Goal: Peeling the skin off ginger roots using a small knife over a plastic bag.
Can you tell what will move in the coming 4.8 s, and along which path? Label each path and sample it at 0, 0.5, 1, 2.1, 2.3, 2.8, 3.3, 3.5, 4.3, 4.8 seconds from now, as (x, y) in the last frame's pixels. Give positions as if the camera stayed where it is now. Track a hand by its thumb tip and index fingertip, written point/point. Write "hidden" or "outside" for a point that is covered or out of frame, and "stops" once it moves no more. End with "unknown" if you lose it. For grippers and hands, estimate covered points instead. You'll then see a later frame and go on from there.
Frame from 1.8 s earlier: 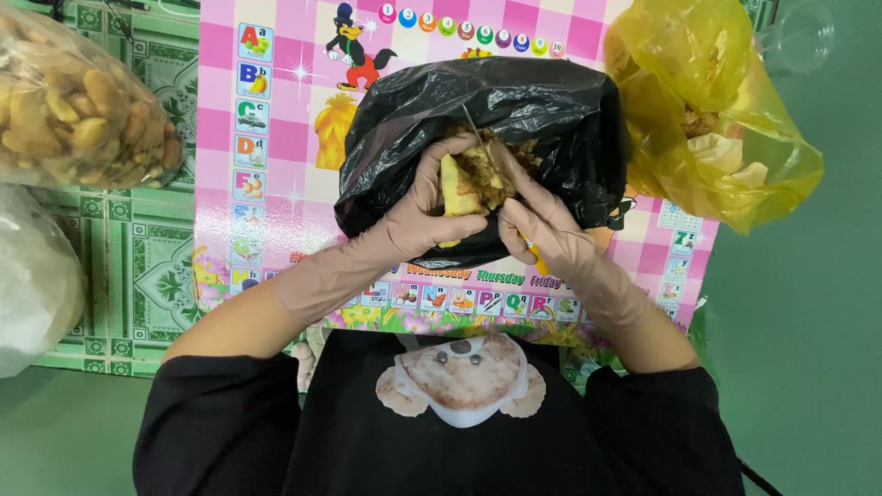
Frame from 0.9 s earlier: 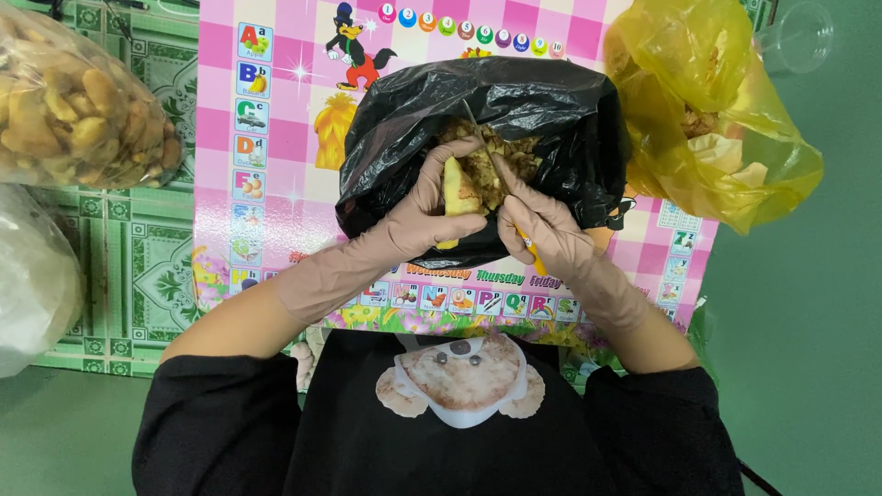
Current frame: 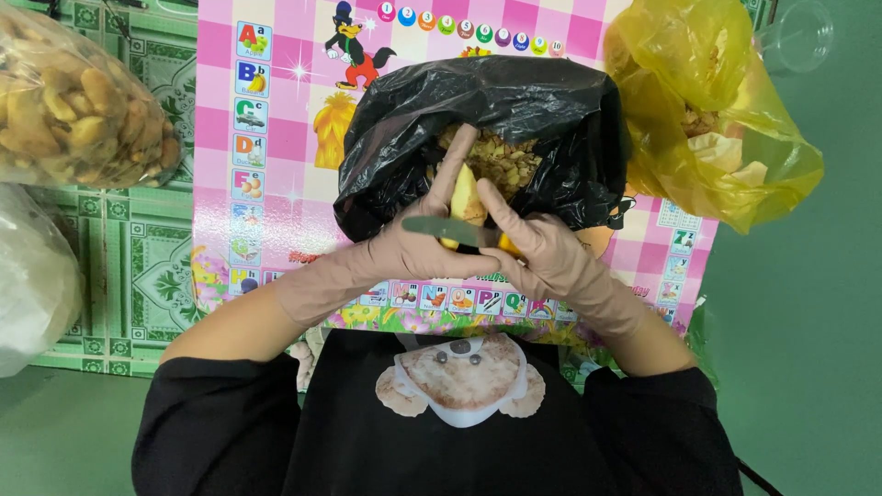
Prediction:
small knife with yellow handle: (481, 237) (473, 237) (470, 231) (505, 202) (499, 202) (502, 195) (501, 191) (498, 196) (495, 211) (493, 208)
left hand: (492, 255)/(472, 131) (472, 254)/(468, 144) (474, 245)/(479, 156) (491, 259)/(486, 153) (498, 236)/(488, 142) (492, 232)/(484, 141) (492, 232)/(483, 143) (493, 228)/(481, 138) (493, 237)/(483, 126) (487, 238)/(464, 120)
right hand: (484, 260)/(477, 185) (487, 250)/(483, 201) (490, 254)/(489, 205) (506, 225)/(482, 176) (503, 203)/(467, 173) (500, 194)/(479, 176) (501, 192)/(496, 183) (500, 191)/(500, 188) (501, 221)/(485, 192) (507, 210)/(484, 188)

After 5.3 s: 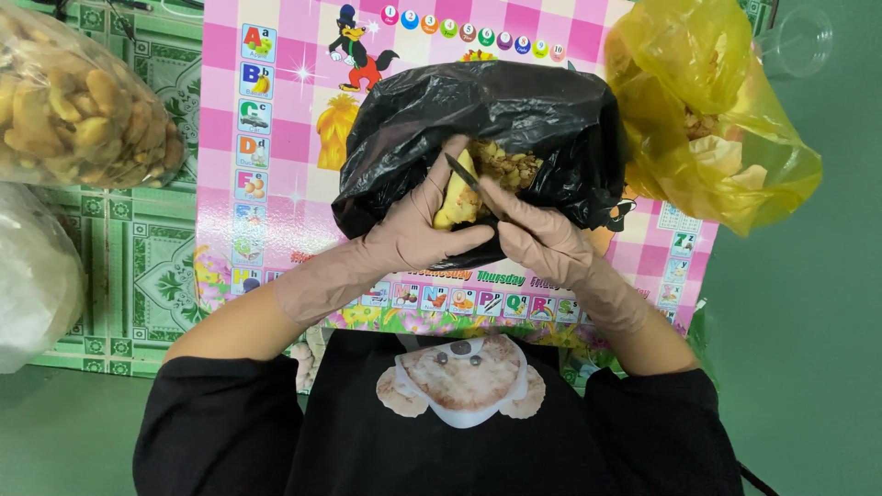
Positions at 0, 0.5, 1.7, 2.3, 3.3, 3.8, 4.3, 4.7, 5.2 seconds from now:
partly peeled ginger root: (459, 197) (466, 193) (473, 199) (468, 205) (473, 205) (452, 181) stops
small knife with yellow handle: (495, 207) (481, 235) (472, 233) (478, 240) (480, 235) (506, 192) stops
left hand: (484, 230)/(462, 137) (464, 226)/(459, 144) (483, 232)/(490, 148) (496, 260)/(490, 167) (498, 262)/(502, 223) (487, 205)/(485, 176) (479, 202)/(476, 177) stops
right hand: (502, 236)/(487, 186) (494, 254)/(485, 197) (484, 247)/(478, 215) (485, 255)/(486, 217) (494, 249)/(481, 203) (512, 216)/(497, 173) (519, 209)/(504, 169) (519, 203)/(501, 168) (515, 183)/(495, 162)

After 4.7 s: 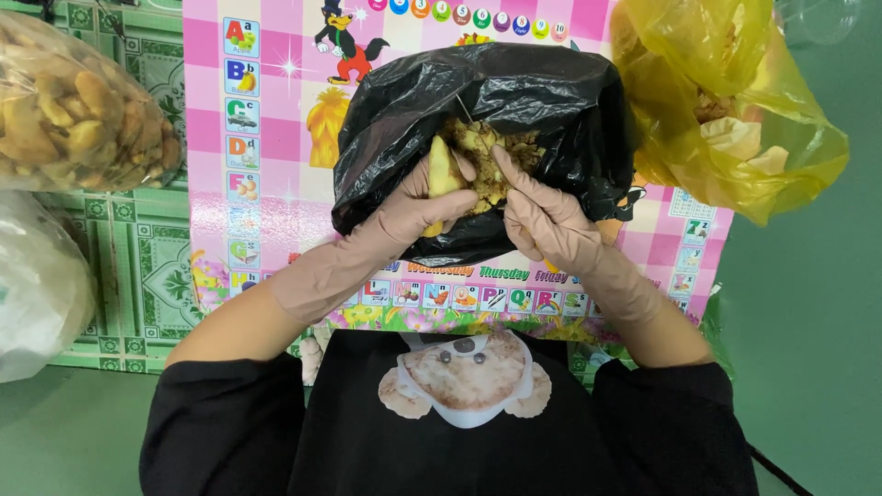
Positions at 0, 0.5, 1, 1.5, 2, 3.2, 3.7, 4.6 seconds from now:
partly peeled ginger root: (442, 178) (442, 176) (442, 179) (443, 180) (442, 180) (458, 198) stops
small knife with yellow handle: (503, 183) (501, 183) (503, 179) (503, 179) (509, 179) (482, 232) (477, 228) (506, 191)
left hand: (473, 202)/(471, 176) (475, 199)/(471, 175) (475, 203)/(471, 179) (474, 204)/(471, 178) (472, 195)/(469, 178) (478, 254)/(481, 147) (492, 238)/(493, 211) (477, 249)/(484, 205)
right hand: (518, 200)/(498, 162) (513, 179)/(491, 157) (511, 181)/(490, 156) (515, 185)/(491, 159) (512, 181)/(490, 157) (486, 250)/(478, 206) (477, 244)/(481, 203) (510, 184)/(484, 172)

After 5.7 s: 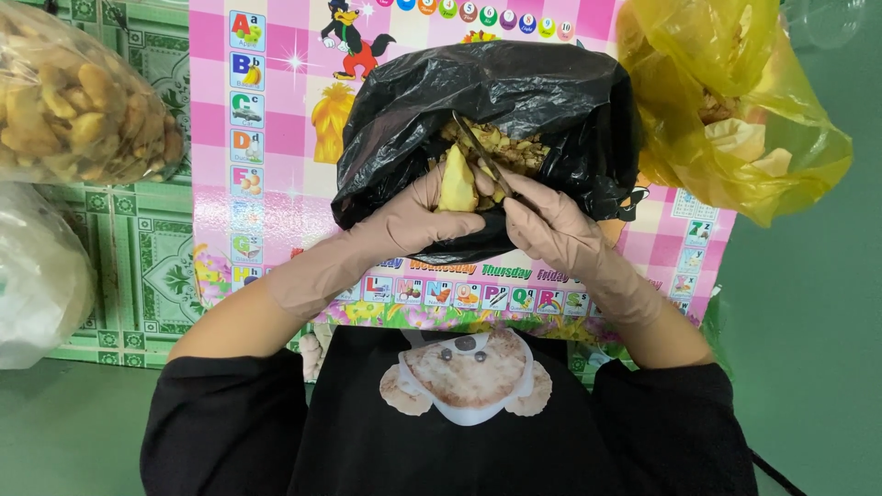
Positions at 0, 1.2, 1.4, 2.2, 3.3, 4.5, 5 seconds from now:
small knife with yellow handle: (506, 187) (507, 179) (505, 180) (497, 193) (491, 197) (488, 203) (487, 211)
left hand: (483, 226)/(487, 181) (476, 229)/(480, 181) (473, 229)/(477, 184) (477, 220)/(482, 180) (475, 219)/(468, 129) (481, 218)/(466, 124) (484, 219)/(460, 123)
right hand: (504, 219)/(485, 185) (513, 204)/(512, 158) (505, 209)/(511, 163) (494, 214)/(497, 166) (495, 221)/(492, 168) (491, 218)/(484, 162) (493, 225)/(485, 158)

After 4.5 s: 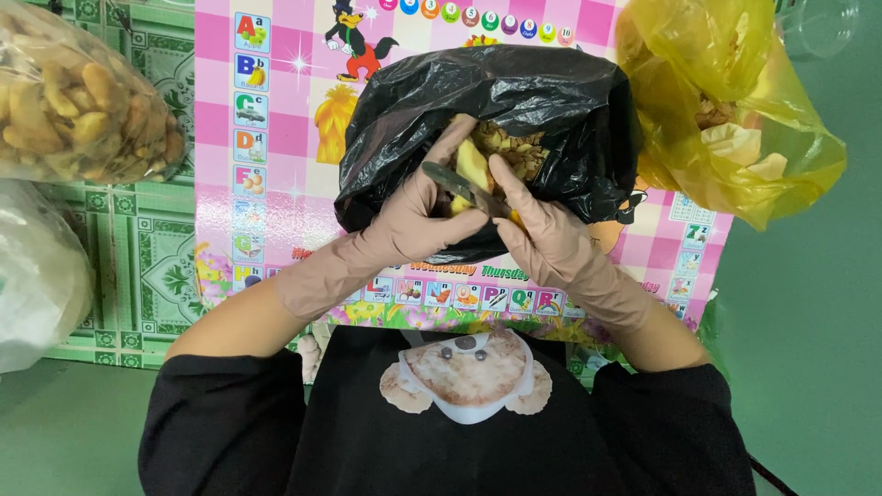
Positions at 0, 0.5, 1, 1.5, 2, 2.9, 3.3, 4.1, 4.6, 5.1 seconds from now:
partly peeled ginger root: (470, 176) (469, 178) (474, 181) (478, 184) stops
small knife with yellow handle: (489, 204) (489, 211) (483, 218) (489, 218) (495, 219) (497, 238) (495, 231) (498, 222) (495, 222) (501, 209)
left hand: (483, 218)/(468, 125) (486, 219)/(463, 124) (488, 229)/(468, 124) (486, 236)/(477, 131) (487, 245)/(480, 136) (478, 255)/(486, 128) (479, 262)/(488, 140) (470, 273)/(485, 169) (461, 245)/(483, 165) (463, 224)/(488, 157)
right hand: (492, 218)/(485, 162) (495, 225)/(488, 159) (492, 233)/(489, 161) (493, 235)/(495, 175) (498, 234)/(500, 182) (496, 247)/(495, 178) (503, 241)/(505, 190) (513, 233)/(502, 180) (505, 235)/(490, 175) (500, 218)/(492, 178)

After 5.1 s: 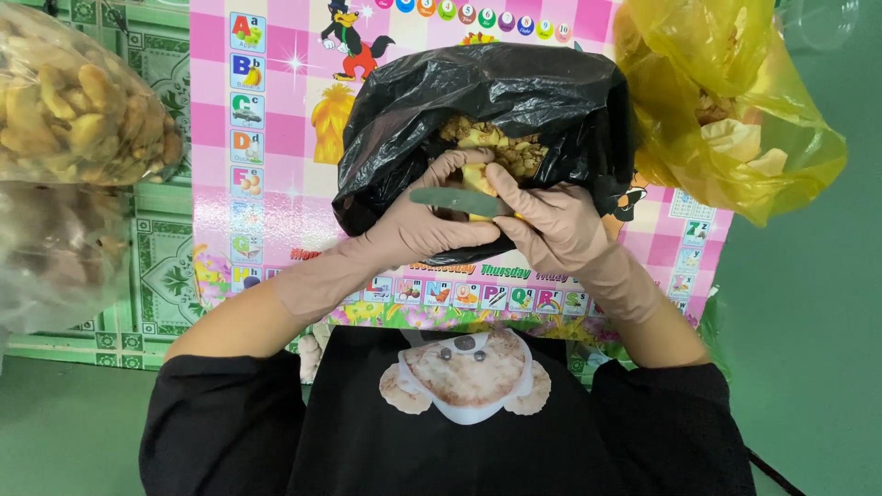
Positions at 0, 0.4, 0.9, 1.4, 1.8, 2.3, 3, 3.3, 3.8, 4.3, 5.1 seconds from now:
small knife with yellow handle: (498, 208) (494, 218) (494, 221) (496, 211) (492, 216) (493, 204) (503, 183) (490, 192) (491, 209) (526, 187) (494, 213)
left hand: (460, 224)/(484, 155) (462, 220)/(491, 166) (458, 220)/(488, 173) (453, 238)/(477, 174) (461, 240)/(480, 172) (461, 238)/(480, 171) (449, 244)/(477, 186) (457, 239)/(479, 179) (473, 239)/(484, 172) (484, 248)/(480, 149) (480, 237)/(481, 161)
right hand: (497, 217)/(489, 177) (507, 232)/(493, 174) (506, 236)/(488, 178) (502, 226)/(494, 184) (495, 224)/(478, 167) (501, 211)/(492, 173) (511, 200)/(508, 155) (499, 211)/(482, 164) (494, 222)/(485, 177) (532, 214)/(520, 159) (499, 224)/(485, 170)

